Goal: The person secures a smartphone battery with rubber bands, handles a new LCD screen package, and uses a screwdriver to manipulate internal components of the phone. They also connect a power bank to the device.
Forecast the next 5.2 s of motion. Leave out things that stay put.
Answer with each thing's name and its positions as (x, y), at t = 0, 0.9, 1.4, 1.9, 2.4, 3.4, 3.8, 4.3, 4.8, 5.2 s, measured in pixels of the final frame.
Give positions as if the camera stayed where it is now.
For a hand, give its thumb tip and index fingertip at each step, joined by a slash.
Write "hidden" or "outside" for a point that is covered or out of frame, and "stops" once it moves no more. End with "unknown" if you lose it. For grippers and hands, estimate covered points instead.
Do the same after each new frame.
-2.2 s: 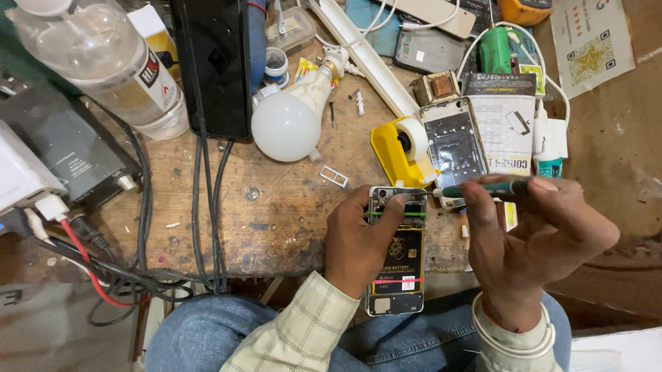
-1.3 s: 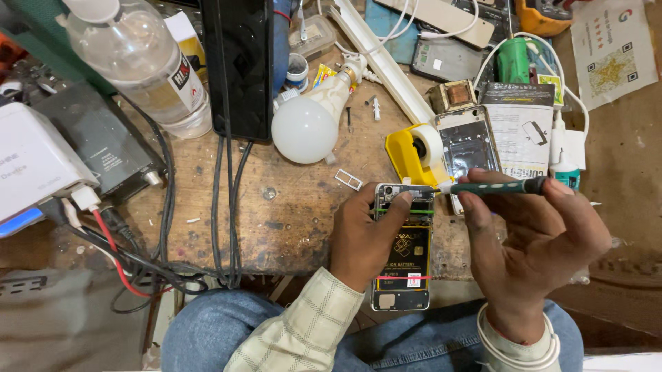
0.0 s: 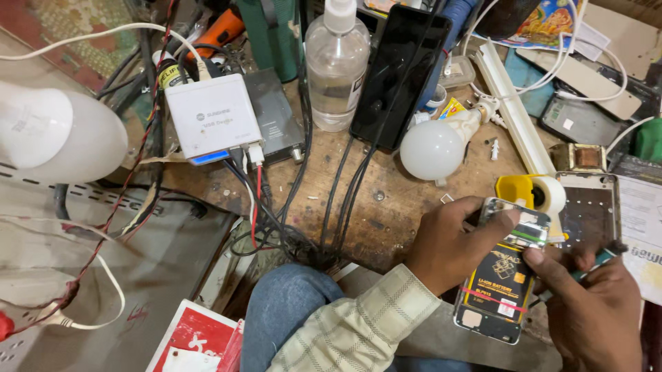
opened smartphone with rubber-banded battery: (502, 271) (539, 277) (543, 278) (556, 267) (557, 279) (586, 297) (586, 297) (584, 293) (567, 288) (546, 272)
green precision screwdriver: (574, 276) (625, 296) (639, 296) hidden hidden hidden hidden outside (657, 325) (634, 298)
white USB charging hub: (213, 117) (213, 111) (239, 112) (231, 116) stops
left hand: (515, 215)/(500, 209) (267, 128)/(175, 103) (253, 118)/(193, 108) (235, 237)/(207, 225) (157, 346)/(157, 339) unknown
right hand: (542, 257)/(575, 272) (581, 269)/(625, 291) (588, 270)/(628, 293) (577, 254)/(572, 243) (590, 258)/(595, 242) (612, 286)/(636, 269) (638, 299)/outside (639, 296)/outside (609, 285)/outside (587, 265)/(636, 276)

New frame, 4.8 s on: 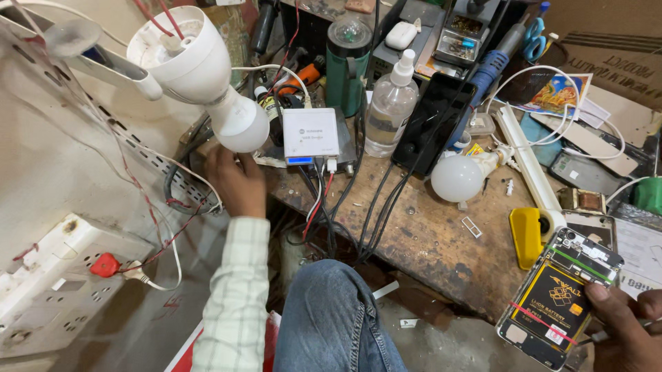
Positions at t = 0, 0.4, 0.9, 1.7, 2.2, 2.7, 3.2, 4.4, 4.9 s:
opened smartphone with rubber-banded battery: (560, 298) (543, 286) (535, 285) (531, 284) (522, 286) (514, 280) (538, 278) (510, 276) (512, 277)
green precision screwdriver: (631, 329) (614, 309) (609, 304) (605, 302) (593, 302) (585, 294) (612, 296) (577, 293) (577, 294)
flat grey metal box: (344, 142) (344, 142) (344, 142) (344, 142) (343, 142) (346, 133) (327, 146) (309, 160) (309, 160)
left hand: (243, 151)/(236, 141) (220, 111)/(209, 105) (251, 100)/(233, 88) (262, 100)/(266, 90) (353, 170)/(279, 128) (360, 163)/(304, 108) (329, 182)/(295, 116) (299, 85)/(293, 79) (289, 82)/(287, 78)
right hand: (592, 294)/(640, 305) (576, 280)/(615, 292) (567, 278)/(605, 290) (562, 281)/(596, 290) (554, 279)/(589, 289) (550, 276)/(583, 289) (577, 276)/(608, 286) (546, 276)/(577, 286) (542, 277)/(574, 285)

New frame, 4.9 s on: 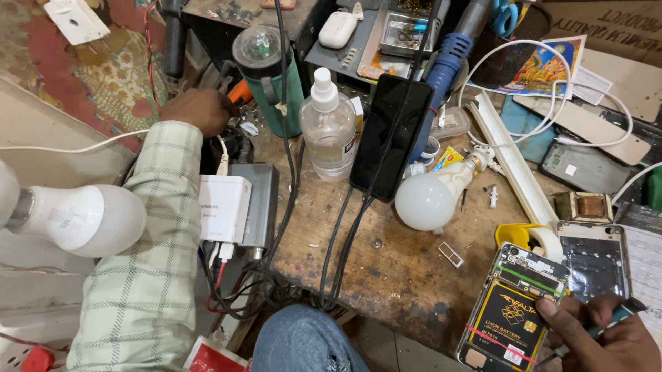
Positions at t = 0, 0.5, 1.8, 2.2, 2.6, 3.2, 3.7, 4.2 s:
left hand: (224, 118)/(224, 112) (230, 123)/(225, 113) (251, 137)/(236, 124) (242, 120)/(236, 113) (250, 132)/(242, 125) (240, 120)/(228, 108) (246, 126)/(238, 115) (229, 108)/(219, 96)
right hand: (550, 309)/(590, 319) (545, 304)/(578, 318) (540, 303)/(572, 316) (540, 304)/(568, 319) (541, 304)/(569, 317) (542, 307)/(563, 326) (541, 307)/(567, 321) (540, 305)/(568, 318)

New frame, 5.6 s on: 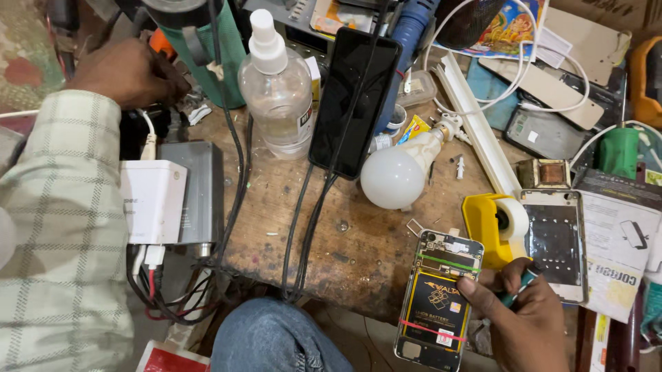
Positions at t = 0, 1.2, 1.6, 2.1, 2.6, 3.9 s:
opened smartphone with rubber-banded battery: (439, 300) (439, 288) (430, 293) (426, 294) (428, 296) (477, 275)
green precision screwdriver: (509, 298) (504, 288) (495, 291) (490, 290) (492, 292) (566, 284)
white USB charging hub: (150, 202) (150, 202) (150, 202) (150, 202) (150, 202) (203, 211)
left hand: (169, 91)/(159, 73) (175, 104)/(160, 90) (184, 112)/(162, 99) (173, 89)/(161, 73) (171, 92)/(164, 77) (245, 257)/(141, 215)
right hand: (475, 285)/(509, 287) (470, 278)/(503, 279) (459, 280)/(492, 281) (456, 283)/(488, 283) (461, 282)/(491, 279) (507, 273)/(523, 257)

